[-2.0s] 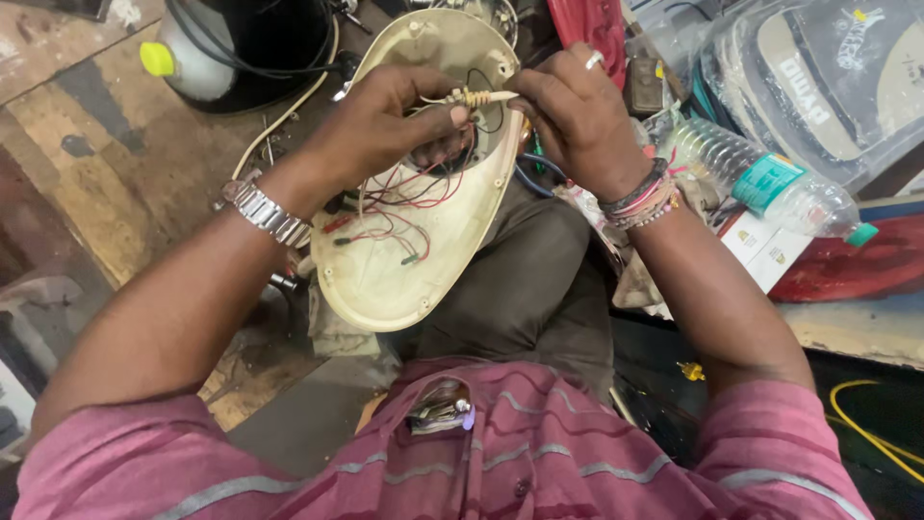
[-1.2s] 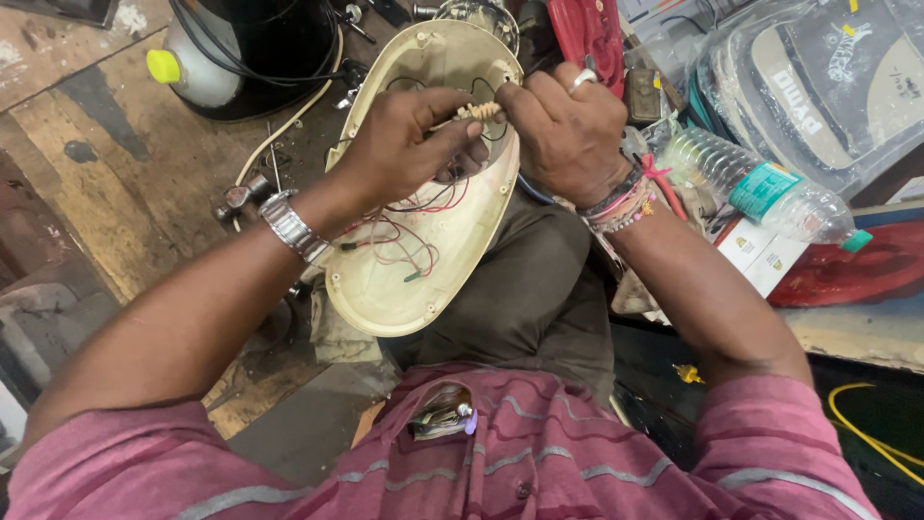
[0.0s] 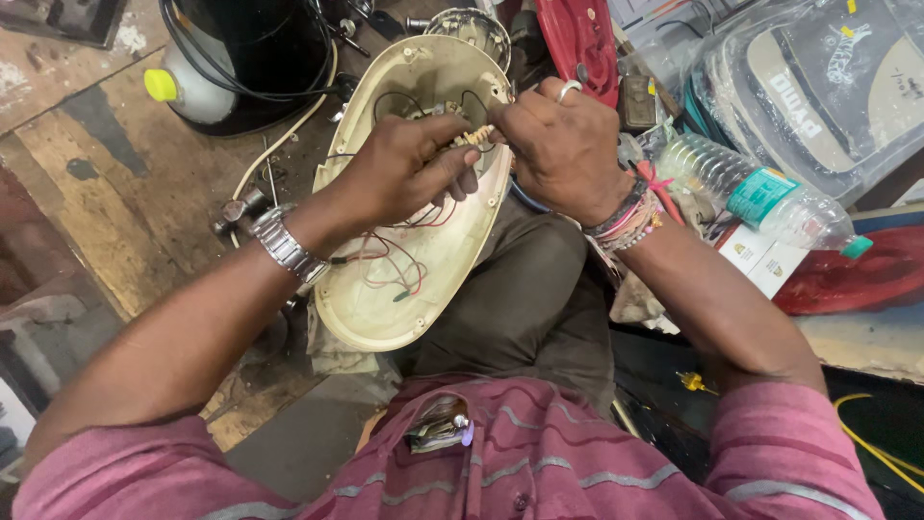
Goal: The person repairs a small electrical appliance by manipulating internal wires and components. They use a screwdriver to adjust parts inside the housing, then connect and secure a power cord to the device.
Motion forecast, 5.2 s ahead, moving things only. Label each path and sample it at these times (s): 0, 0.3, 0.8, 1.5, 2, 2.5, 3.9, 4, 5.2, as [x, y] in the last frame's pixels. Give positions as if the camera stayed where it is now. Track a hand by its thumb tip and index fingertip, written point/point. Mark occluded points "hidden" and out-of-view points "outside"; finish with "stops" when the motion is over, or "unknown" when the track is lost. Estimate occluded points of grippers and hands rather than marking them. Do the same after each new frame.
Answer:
cream power cord with ribbed sleeve: [478, 136] [478, 141] [477, 120] [518, 191] [540, 88] [517, 82] [511, 89] [520, 92] [520, 92]
left hand: [475, 157]/[474, 154] [475, 160]/[468, 139] [466, 126]/[463, 123] [506, 204]/[485, 214] [453, 125]/[453, 106] [423, 115]/[429, 102] [417, 101]/[412, 103] [408, 85]/[403, 86] [410, 138]/[423, 127]
right hand: [508, 132]/[492, 112] [506, 144]/[503, 131] [486, 147]/[474, 100] [526, 204]/[536, 176] [564, 80]/[568, 74] [540, 68]/[545, 69] [518, 75]/[524, 67] [525, 72]/[531, 59] [541, 94]/[543, 73]

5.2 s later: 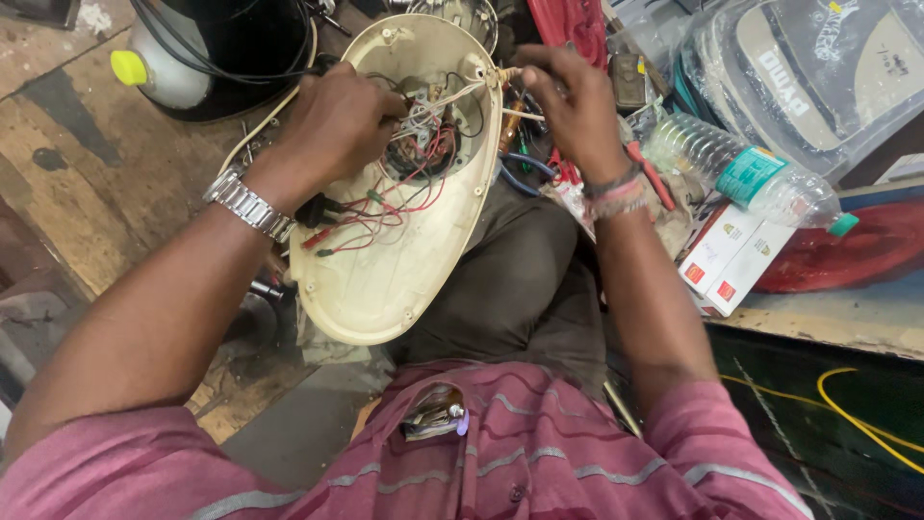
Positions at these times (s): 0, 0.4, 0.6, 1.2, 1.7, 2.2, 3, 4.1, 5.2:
cream power cord with ribbed sleeve: [504, 75] [500, 76] [498, 74] [489, 82] [510, 77] [459, 95] [466, 99] [463, 136] [487, 103]
left hand: [391, 126]/[404, 113] [396, 130]/[403, 117] [399, 129]/[403, 119] [399, 122]/[397, 115] [437, 131]/[437, 75] [444, 110]/[442, 89] [461, 123]/[444, 135] [455, 149]/[441, 138] [435, 115]/[432, 123]
right hand: [525, 76]/[528, 54] [508, 61]/[523, 85] [504, 60]/[515, 89] [488, 84]/[489, 39] [530, 67]/[524, 60] [491, 107]/[491, 81] [496, 87]/[487, 62] [467, 156]/[471, 118] [495, 123]/[497, 93]

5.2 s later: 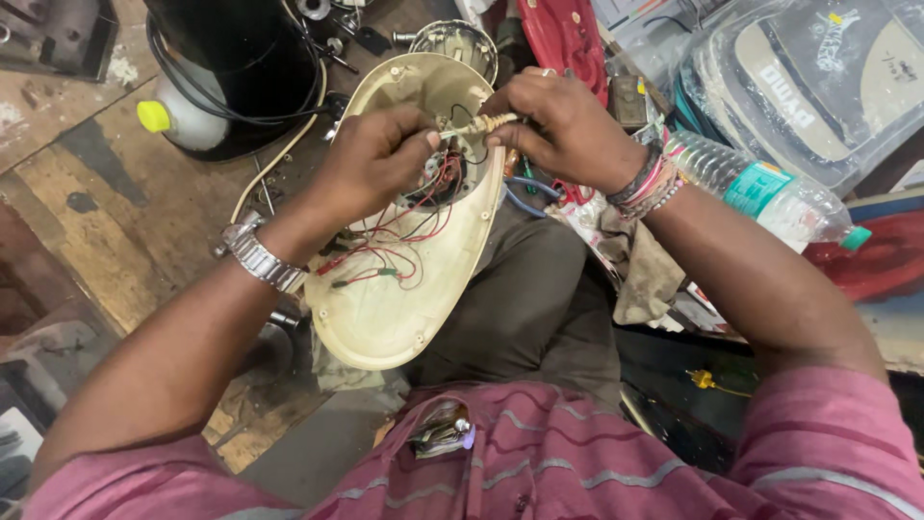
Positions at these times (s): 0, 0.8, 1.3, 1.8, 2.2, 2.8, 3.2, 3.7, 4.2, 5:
cream power cord with ribbed sleeve: [484, 126] [463, 109] [461, 133] [460, 145] [447, 142] [458, 135] [449, 115] [456, 107] [456, 111] [443, 134]
left hand: [435, 139]/[434, 147] [446, 132]/[451, 111] [453, 152]/[446, 124] [449, 152]/[444, 129] [427, 148]/[438, 172] [451, 162]/[444, 130] [450, 130]/[451, 112] [434, 116]/[441, 115] [433, 112]/[442, 109] [440, 142]/[435, 139]
right hand: [493, 145]/[493, 116] [493, 109]/[483, 87] [479, 130]/[489, 120] [483, 162]/[495, 148] [474, 140]/[465, 118] [484, 133]/[479, 125] [473, 140]/[464, 85] [476, 109]/[458, 94] [466, 113]/[443, 108] [451, 161]/[439, 115]

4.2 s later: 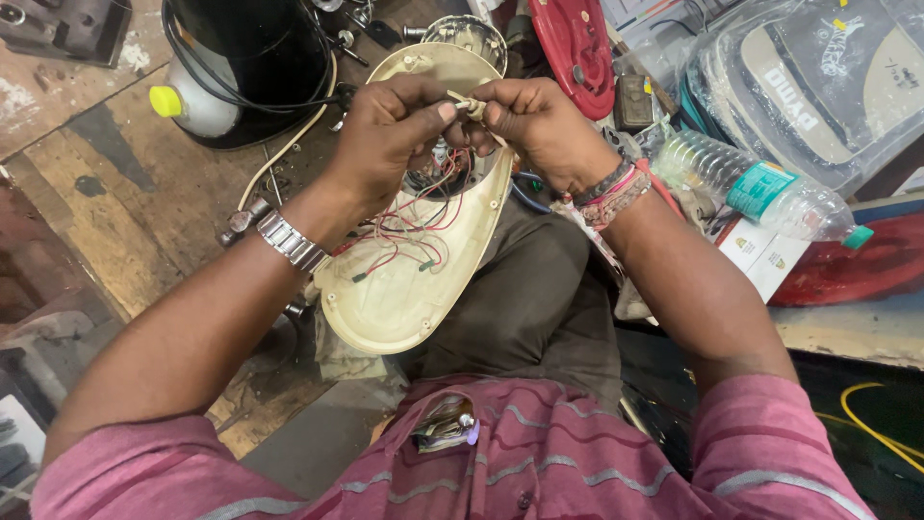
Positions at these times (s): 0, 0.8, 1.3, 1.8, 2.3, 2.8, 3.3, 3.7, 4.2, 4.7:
cream power cord with ribbed sleeve: [472, 108] [458, 130] [478, 147] [493, 122] [509, 92] [502, 97] [508, 102] [511, 101] [503, 105] [492, 109]
left hand: [449, 108]/[458, 105] [455, 139]/[449, 135] [478, 153]/[474, 171] [462, 142]/[453, 153] [422, 136]/[441, 112] [416, 139]/[440, 123] [416, 139]/[441, 124] [418, 137]/[445, 120] [409, 145]/[442, 126] [406, 149]/[435, 135]
right hand: [481, 110]/[458, 104] [465, 158]/[456, 111] [486, 163]/[488, 122] [503, 143]/[494, 99] [523, 94]/[522, 79] [534, 95]/[515, 84] [534, 94]/[521, 87] [540, 97]/[525, 92] [535, 100]/[520, 93] [499, 105]/[497, 92]

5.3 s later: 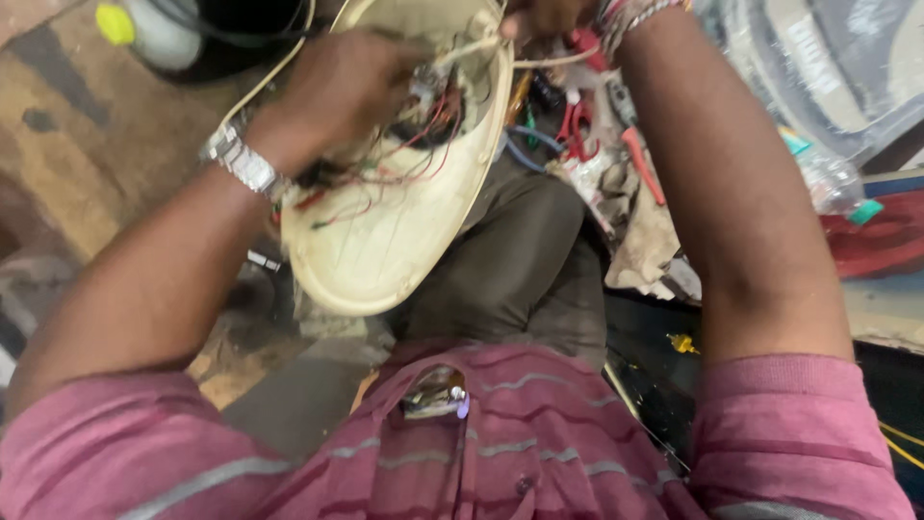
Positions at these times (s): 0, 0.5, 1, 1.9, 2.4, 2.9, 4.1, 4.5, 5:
cream plastic mixer housing with motor: [400, 152] [397, 149] [425, 136] [434, 153] [356, 142] [351, 142] [355, 153] [366, 150] [361, 145]
cream power cord with ribbed sleeve: [498, 39] [489, 34] [529, 24] [535, 8] [469, 19] [464, 16] [442, 32] [412, 18] [418, 8]
tan thread spool: hidden hidden hidden hidden [494, 54] [494, 54] [485, 78] [515, 66] [569, 101]
left hand: [404, 86]/[425, 63] [397, 72]/[413, 55] [372, 22]/[357, 15] [370, 54]/[358, 22] [308, 51]/[312, 7] [304, 55]/[311, 6] [307, 59]/[317, 9] [317, 57]/[326, 7] [319, 55]/[331, 12]
right hand: [534, 43]/[533, 33] [484, 84]/[484, 17] [578, 72]/[552, 54] [585, 73]/[606, 16] [565, 68]/[565, 54] [523, 57]/[512, 28] [505, 97]/[500, 61] [532, 90]/[531, 54] [579, 108]/[577, 84]

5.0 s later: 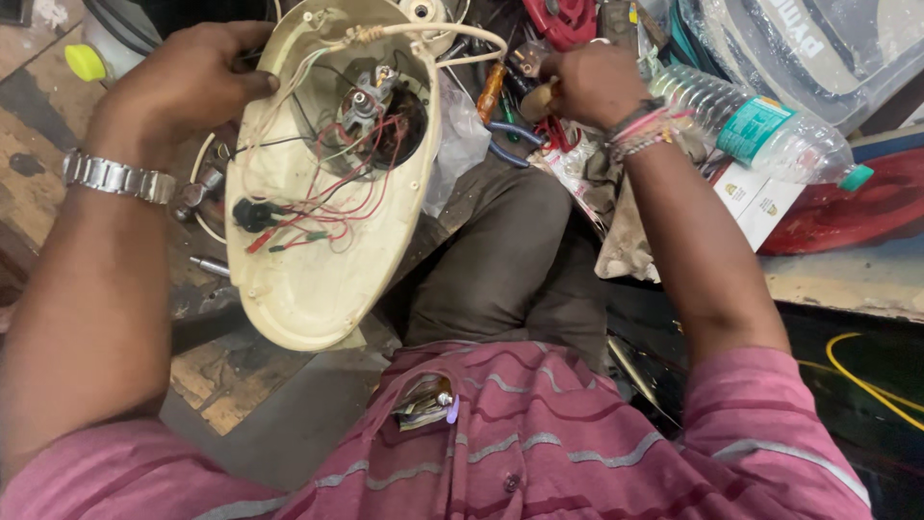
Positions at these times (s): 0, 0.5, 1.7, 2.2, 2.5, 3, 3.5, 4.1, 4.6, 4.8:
cream plastic mixer housing with motor: [332, 170] [370, 236] [378, 184] [394, 162] [391, 163] [391, 166] [390, 169] [396, 169] [391, 165] [388, 165]
cream power cord with ribbed sleeve: [365, 32] [463, 180] [519, 231] stops
tan thread spool: [540, 101] [532, 111] [522, 127] [522, 127] [522, 127] [522, 127] [522, 127] [522, 127] hidden hidden
black cylindrical socket tool: hidden hidden hidden [384, 72] [405, 65] [382, 66] [359, 28] [390, 71] [379, 66] [382, 65]
left hand: [274, 89]/[282, 42] [331, 167]/[365, 103] [303, 76]/[302, 33] [311, 56]/[304, 15] [313, 66]/[300, 4] [356, 108]/[360, 91] [349, 93]/[362, 70] [356, 114]/[359, 105] [353, 109]/[366, 98] [351, 96]/[368, 50]
right hand: [553, 104]/[549, 79] [542, 130]/[535, 102] outside [404, 84]/[367, 42] [420, 78]/[400, 36] [389, 58]/[397, 33] [374, 18]/[369, 14] [412, 72]/[377, 47] [390, 88]/[401, 54] [389, 87]/[391, 44]

